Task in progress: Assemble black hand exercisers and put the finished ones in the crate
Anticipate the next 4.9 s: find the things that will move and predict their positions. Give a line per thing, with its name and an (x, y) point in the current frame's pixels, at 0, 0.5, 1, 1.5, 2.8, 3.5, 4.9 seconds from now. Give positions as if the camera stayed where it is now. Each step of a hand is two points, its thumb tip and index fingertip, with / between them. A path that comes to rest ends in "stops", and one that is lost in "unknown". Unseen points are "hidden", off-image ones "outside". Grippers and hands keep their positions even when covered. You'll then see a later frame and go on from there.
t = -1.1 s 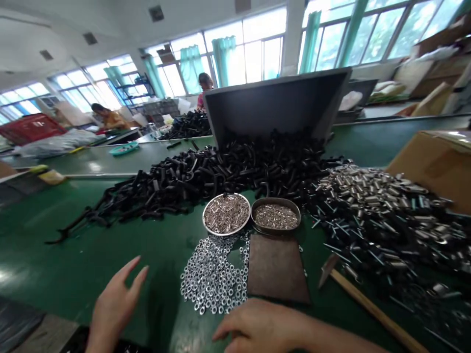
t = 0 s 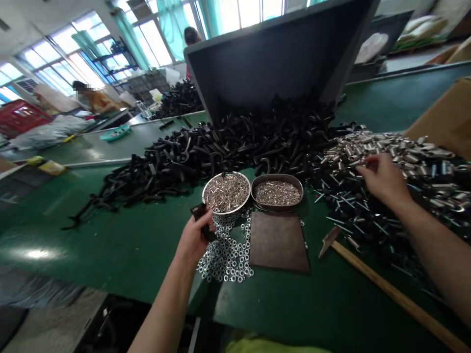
black slotted exerciser handle: (204, 222) (240, 230) (252, 270) (263, 284) (269, 272) (273, 265) (263, 263)
silver coil spring: (367, 167) (296, 237) (287, 270) (285, 256) (278, 245) hidden (256, 236)
adjusting screw with black knob: hidden hidden hidden hidden (311, 193) (275, 251) (273, 258)
left hand: (212, 209)/(212, 210) (237, 233)/(243, 228) (275, 275)/(270, 266) (279, 271)/(277, 267) (277, 254)/(282, 262) (285, 257)/(285, 266) (257, 243)/(261, 249)
right hand: (355, 167)/(357, 163) (294, 237)/(295, 234) (280, 276)/(281, 269) (280, 261)/(278, 250) (309, 197)/(305, 200) (282, 245)/(278, 250) (279, 262)/(269, 255)

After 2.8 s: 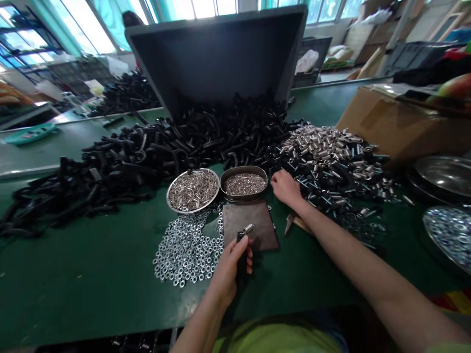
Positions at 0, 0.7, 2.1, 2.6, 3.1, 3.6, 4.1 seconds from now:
black slotted exerciser handle: (242, 255) (245, 248) (235, 248) (229, 251) (224, 251) (224, 242) (238, 241)
silver coil spring: (249, 228) hidden (227, 224) (221, 225) (213, 225) (218, 220) (240, 222)
adjusting screw with black knob: (274, 178) (246, 235) (243, 239) (239, 239) (233, 238) (237, 236) (242, 244)
left hand: (247, 236)/(254, 244) (255, 237)/(257, 247) (228, 230)/(233, 235) (227, 233)/(229, 236) (222, 233)/(224, 235) (227, 231)/(220, 229) (247, 248)/(234, 232)
right hand: (272, 183)/(270, 186) (252, 228)/(249, 233) (248, 241)/(239, 237) (237, 240)/(234, 236) (234, 241)/(231, 232) (234, 227)/(235, 233) (209, 193)/(208, 197)

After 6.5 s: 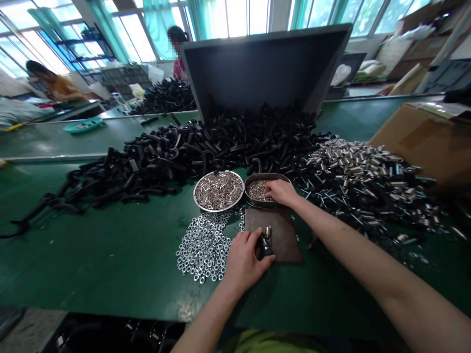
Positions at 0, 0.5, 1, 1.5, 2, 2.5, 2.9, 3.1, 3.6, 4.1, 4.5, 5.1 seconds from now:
black slotted exerciser handle: (262, 248) (257, 254) (258, 255) (266, 252) (267, 248) (266, 247) (263, 242) (274, 242) (289, 263) (288, 262) (283, 275) (276, 279)
black hooked exerciser handle: hidden hidden hidden hidden hidden hidden hidden hidden (171, 193) (152, 206) (241, 242) (253, 258)
silver coil spring: (268, 231) (255, 224) (263, 224) (275, 234) (278, 234) (277, 234) (273, 231) (285, 223) (282, 226) (279, 229) (276, 232) (271, 232)
adjusting screw with black knob: (268, 250) (245, 235) (254, 238) (271, 255) (273, 253) (272, 252) (271, 245) (284, 245) (290, 245) (295, 245) (298, 251) (292, 254)
wooden-handled hammer: (346, 267) (346, 267) (346, 267) (346, 267) (356, 256) (332, 244) (356, 255) (360, 264) stops
left hand: (272, 257)/(262, 230) (241, 230)/(255, 234) (250, 233)/(260, 232) (274, 264)/(271, 234) (274, 262)/(266, 240) (273, 262)/(264, 240) (276, 252)/(260, 234) (293, 256)/(271, 233) (177, 185)/(173, 185) (156, 213)/(155, 211) (261, 256)/(251, 245) (275, 254)/(266, 243)
right hand: (266, 196)/(267, 195) (268, 229)/(269, 230) (267, 235)/(266, 230) (289, 237)/(281, 232) (335, 244)/(329, 237) (317, 244)/(300, 225) (332, 243)/(327, 230) (301, 246)/(296, 226) (285, 240)/(283, 238) (286, 238)/(281, 238) (283, 244)/(275, 244) (277, 256)/(268, 245)

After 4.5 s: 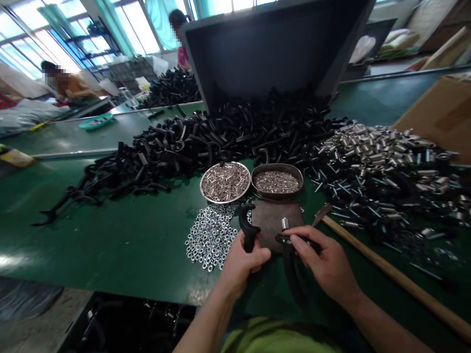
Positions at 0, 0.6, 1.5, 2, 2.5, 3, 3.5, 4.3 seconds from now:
black slotted exerciser handle: (291, 268) (284, 271) (288, 280) (280, 253) stops
black hooked exerciser handle: (248, 233) (260, 249) (267, 265) (258, 247) (258, 247) (258, 247) (258, 247) (259, 242)
silver coil spring: (285, 224) (279, 224) (281, 248) (273, 222) (273, 222) (273, 222) (273, 222) hidden
adjusting screw with black knob: (308, 244) (301, 247) (292, 238) (288, 235) (288, 235) (288, 235) hidden hidden
left hand: (268, 248)/(258, 236) (283, 247)/(273, 235) (287, 275)/(273, 232) (229, 194)/(226, 190) (230, 192)/(230, 192) (229, 193)/(230, 193) (228, 184)/(228, 187) (261, 239)/(259, 233)
right hand: (291, 236)/(283, 237) (285, 249)/(276, 237) (277, 246)/(277, 248) (248, 189)/(249, 193) (237, 178)/(237, 177) (275, 210)/(272, 210) (270, 216)/(269, 215) (272, 229)/(272, 233)

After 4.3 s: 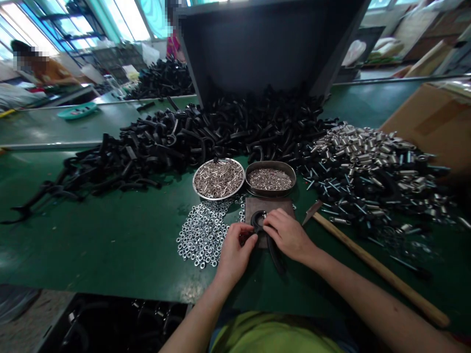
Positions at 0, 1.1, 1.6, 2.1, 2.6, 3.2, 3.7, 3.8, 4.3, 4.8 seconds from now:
black slotted exerciser handle: (274, 251) (274, 249) (270, 254) (268, 244) (261, 241) (258, 242) stops
black hooked exerciser handle: (252, 238) (255, 234) (253, 238) (248, 235) (279, 247) stops
adjusting screw with black knob: hidden (282, 232) (281, 234) (279, 225) (254, 224) (254, 223) (254, 223) (254, 223) (254, 223) hidden
wooden-handled hammer: (368, 259) (323, 243) (337, 264) (365, 269) (343, 250) (343, 250) (343, 250) hidden hidden hidden
left hand: (255, 236)/(253, 229) (250, 247)/(265, 227) (253, 241)/(255, 234) (257, 241)/(256, 228) (281, 255)/(275, 236) (266, 185)/(264, 183) (268, 177)/(268, 179) (271, 182)/(268, 181) (248, 226)/(243, 229) (269, 228)/(263, 228)
right hand: (265, 226)/(265, 230) (303, 224)/(288, 206) (324, 252)/(312, 233) (340, 254)/(326, 233) (287, 187)/(285, 190) (278, 178)/(274, 177) (286, 202)/(281, 199) (285, 207)/(281, 204) (280, 212)/(277, 215) (277, 214)/(276, 215)

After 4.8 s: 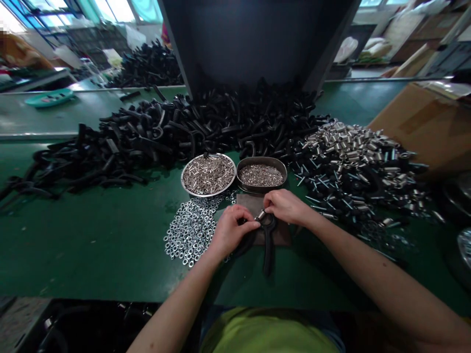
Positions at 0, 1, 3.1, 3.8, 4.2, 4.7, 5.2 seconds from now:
black slotted exerciser handle: (247, 241) (244, 245) hidden (108, 237) stops
black hooked exerciser handle: (269, 245) (269, 245) hidden (129, 230) stops
silver coil spring: (261, 215) (264, 213) hidden (128, 209) stops
black slotted exerciser handle: hidden hidden (291, 159) (286, 252) (217, 216) (223, 212) (211, 219)
silver coil spring: hidden hidden hidden hidden hidden (330, 212) (300, 232)
right hand: (267, 210)/(267, 211) (336, 224)/(324, 202) (295, 164)/(290, 157) (297, 243)/(283, 239) (336, 221)/(324, 218) (328, 214)/(323, 211) (297, 229)/(295, 229)

